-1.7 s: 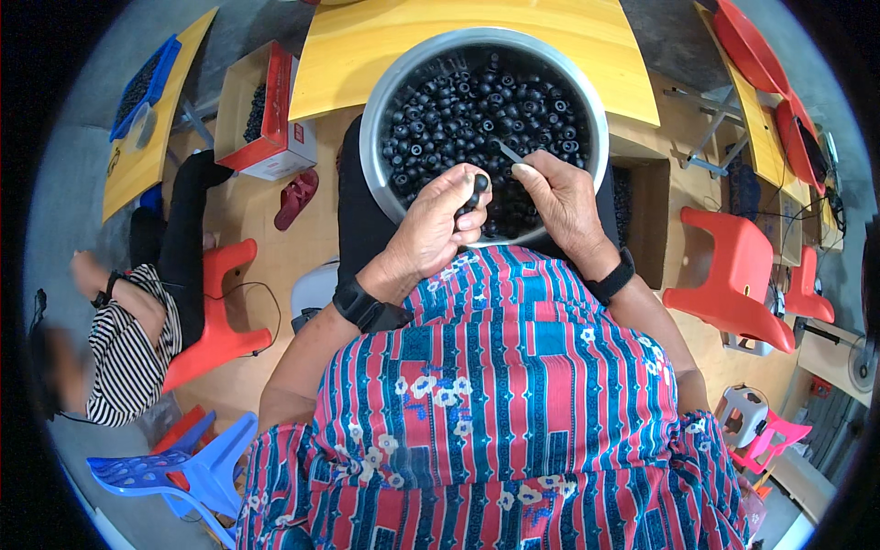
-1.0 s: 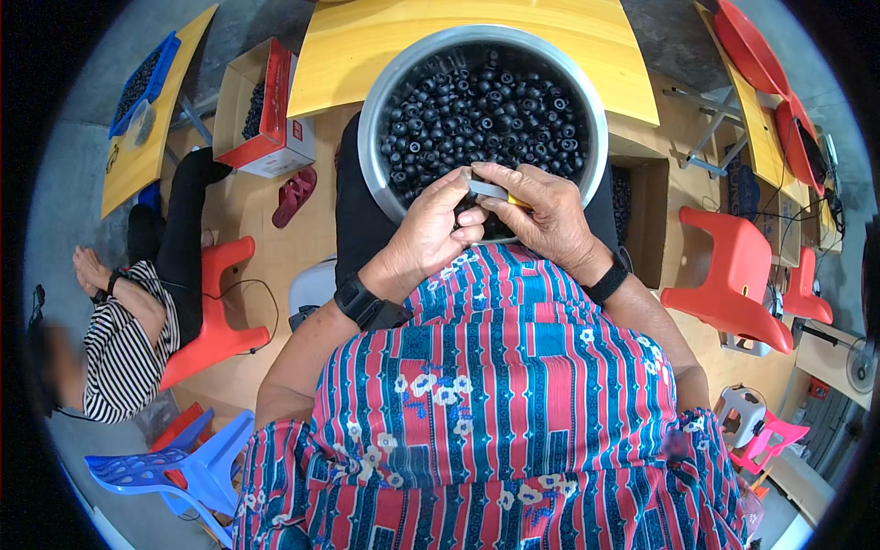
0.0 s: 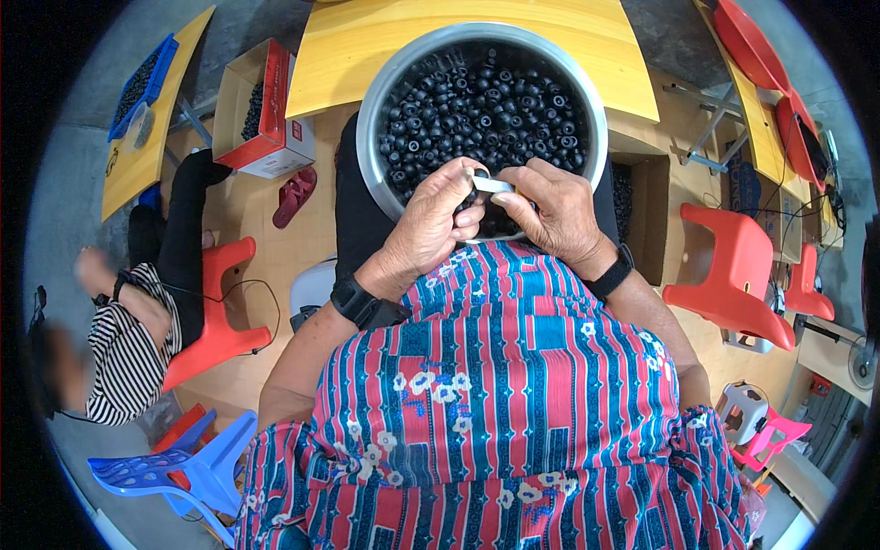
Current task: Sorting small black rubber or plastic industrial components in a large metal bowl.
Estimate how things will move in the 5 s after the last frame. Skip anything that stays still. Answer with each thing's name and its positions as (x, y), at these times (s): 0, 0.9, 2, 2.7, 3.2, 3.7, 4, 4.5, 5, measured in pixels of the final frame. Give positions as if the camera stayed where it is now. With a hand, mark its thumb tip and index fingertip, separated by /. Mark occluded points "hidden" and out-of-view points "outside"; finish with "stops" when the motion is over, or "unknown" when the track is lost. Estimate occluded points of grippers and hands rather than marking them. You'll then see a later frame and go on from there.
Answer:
small yellow-handled knife: (503, 179) (504, 164) hidden (521, 143) (523, 146) (520, 146) (519, 146) (517, 146) (525, 173)
left hand: (466, 168)/(485, 177) (464, 173)/(482, 182) (559, 124)/(575, 125) (444, 198)/(459, 168) (430, 172)/(434, 149) (449, 191)/(461, 169) (456, 210)/(464, 193) (469, 187)/(469, 179) (472, 169)/(491, 166)

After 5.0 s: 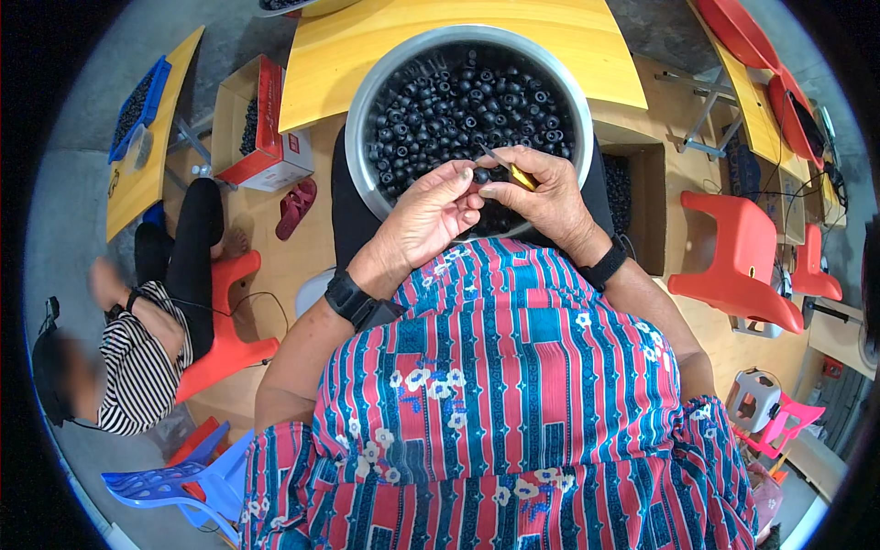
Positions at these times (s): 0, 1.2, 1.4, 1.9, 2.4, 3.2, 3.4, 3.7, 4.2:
small yellow-handled knife: (513, 170) (490, 187) (491, 187) (488, 189) (489, 185) (488, 186) (505, 146) (499, 155) (490, 188)
left hand: (460, 171)/(479, 165) (451, 170)/(475, 180) (453, 174)/(475, 183) (451, 169)/(474, 180) (453, 175)/(474, 182) (454, 173)/(474, 181) (457, 175)/(472, 186) (455, 171)/(472, 180) (456, 175)/(472, 177)
right hand: (487, 190)/(486, 162) (487, 198)/(497, 188) (487, 198)/(498, 188) (486, 200)/(498, 187) (487, 198)/(497, 186) (487, 195)/(497, 186) (505, 166)/(509, 166) (505, 166)/(505, 169) (485, 198)/(493, 188)

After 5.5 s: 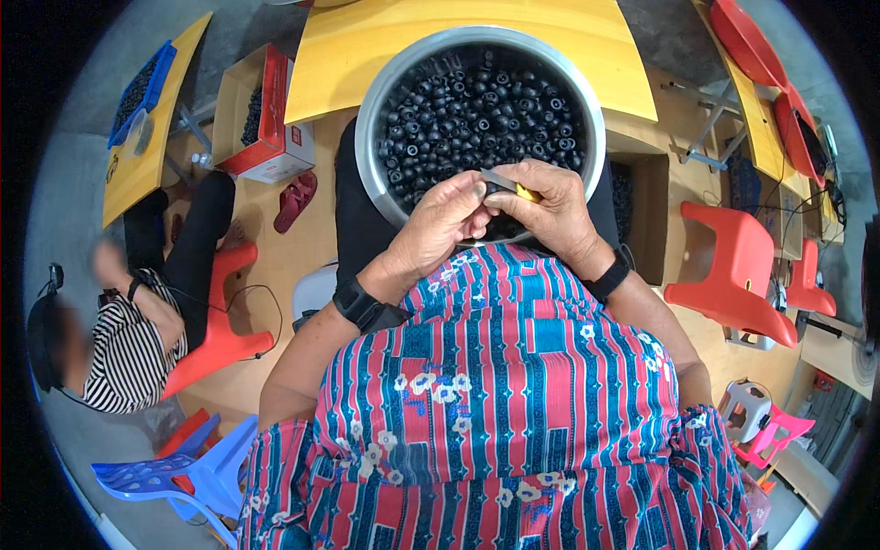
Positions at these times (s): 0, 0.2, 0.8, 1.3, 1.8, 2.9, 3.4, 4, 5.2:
small yellow-handled knife: (514, 187) (521, 187) (545, 172) (553, 171) (551, 169) (528, 186) (530, 182) (501, 189) (514, 157)
small black rubber component: hidden hidden hidden hidden (493, 126) (498, 185) (498, 186) (477, 177) (481, 182)
left hand: (478, 181)/(503, 186) (484, 189)/(502, 198) (483, 174)/(501, 176) (487, 136)/(493, 114) (495, 131)/(494, 115) (491, 184)/(501, 177) (486, 183)/(502, 181) (469, 175)/(484, 175) (475, 183)/(486, 184)
right hand: (492, 201)/(492, 177) (492, 207)/(491, 192) (515, 173)/(517, 171) (525, 166)/(527, 163) (524, 168)/(526, 165) (498, 199)/(492, 170) (496, 200)/(500, 176) (498, 201)/(503, 188) (522, 168)/(526, 173)

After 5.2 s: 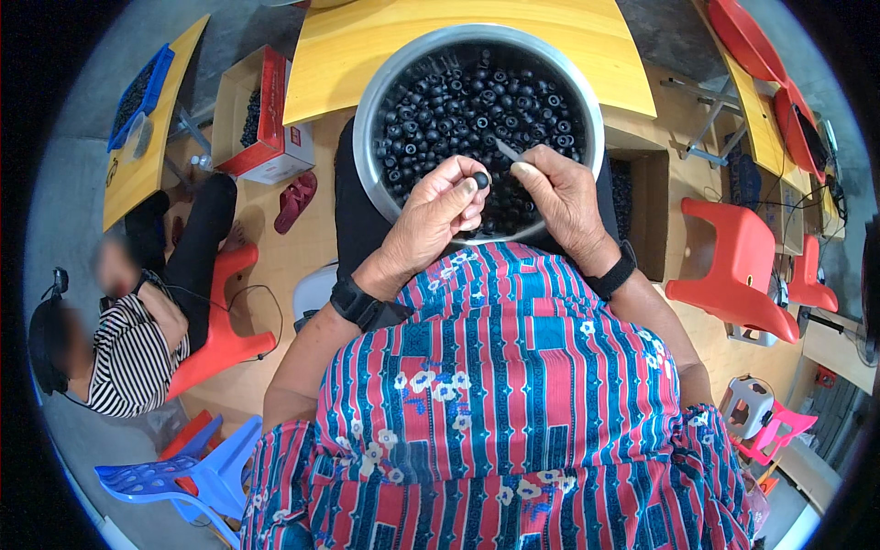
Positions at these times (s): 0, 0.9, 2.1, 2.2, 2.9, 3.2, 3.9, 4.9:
small yellow-handled knife: (513, 155) (501, 188) (496, 189) (496, 189) (518, 177) (518, 181) (541, 161) (546, 160)
left hand: (473, 181)/(485, 182) (462, 175)/(483, 181) (464, 178)/(482, 182) (464, 177)/(481, 182) (467, 176)/(486, 176) (478, 186)/(496, 184) (462, 165)/(480, 168) (473, 172)/(473, 154)
right hand: (521, 166)/(524, 171) (496, 201)/(501, 188) (495, 202)/(501, 189) (495, 202)/(501, 189) (495, 188)/(492, 165) (491, 196)/(489, 180) (516, 165)/(516, 162) (518, 163)/(518, 158)

